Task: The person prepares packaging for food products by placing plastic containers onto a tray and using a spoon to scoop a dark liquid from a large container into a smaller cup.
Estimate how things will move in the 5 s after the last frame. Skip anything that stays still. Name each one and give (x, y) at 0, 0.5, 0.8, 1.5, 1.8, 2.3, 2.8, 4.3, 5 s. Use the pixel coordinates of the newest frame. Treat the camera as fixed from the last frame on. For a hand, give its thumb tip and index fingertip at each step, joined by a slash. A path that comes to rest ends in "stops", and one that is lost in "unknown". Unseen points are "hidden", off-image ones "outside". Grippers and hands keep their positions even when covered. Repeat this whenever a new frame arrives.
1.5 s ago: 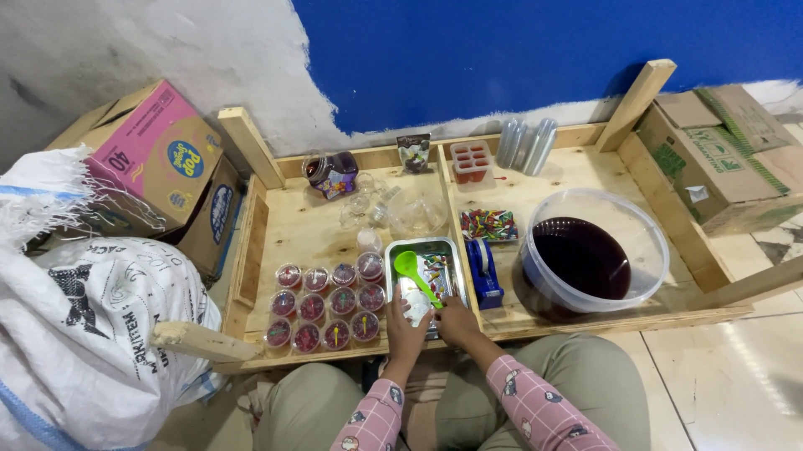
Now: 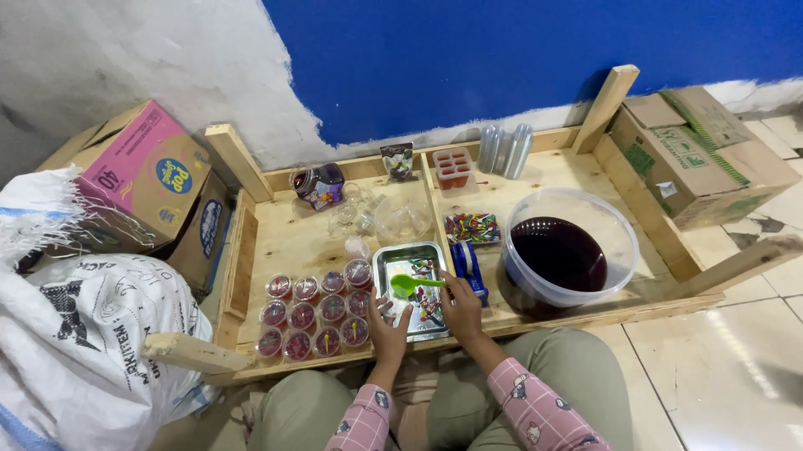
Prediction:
green plastic ladle: (417, 284) (445, 261) (531, 229) (547, 234) (544, 253) (547, 237) (550, 250) (543, 257) (572, 251)
small clear plastic cup: (398, 301) (411, 286) (447, 273) (481, 261) (477, 262) (472, 267) stops
left hand: (411, 307)/(373, 288) (429, 291)/(387, 271) (469, 279)/(426, 254) (500, 276)/(461, 244) (495, 275)/(455, 244) (489, 278)/(451, 250) stops
right hand: (442, 286)/(438, 269) (496, 268)/(493, 261) (588, 260)/(582, 245) (558, 244)/(548, 239) (546, 256)/(540, 252) (557, 232)/(552, 225) (547, 250)/(545, 248) (545, 249)/(542, 250) (614, 220)/(605, 232)

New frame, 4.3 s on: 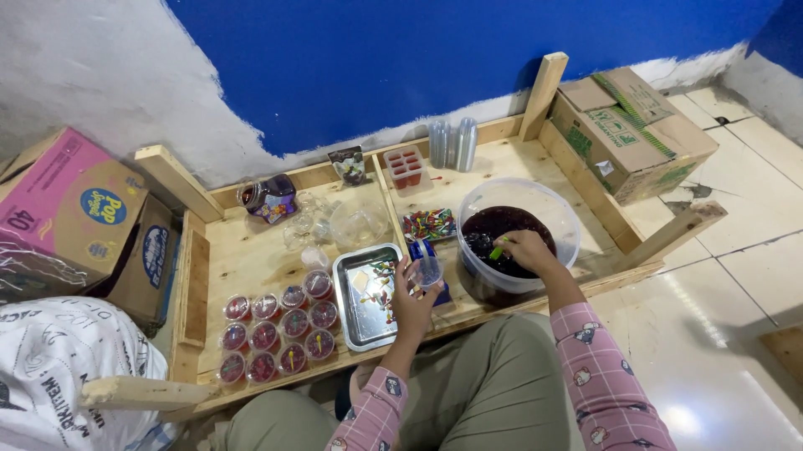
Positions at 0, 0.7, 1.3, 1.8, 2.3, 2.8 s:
green plastic ladle: (497, 251) (520, 244) (531, 235) (434, 258) (387, 280) (379, 282)
small clear plastic cup: (425, 271) (425, 270) (411, 280) (371, 298) (360, 303) (359, 302)
left hand: (442, 284)/(405, 257) (442, 283)/(405, 256) (430, 290)/(391, 263) (387, 309)/(343, 281) (377, 313)/(334, 286) (375, 313)/(332, 285)
right hand: (497, 243)/(495, 244) (555, 210)/(548, 222) (604, 220)/(586, 223) (501, 236)/(486, 243) (441, 265)/(428, 269) (428, 282)/(413, 283)

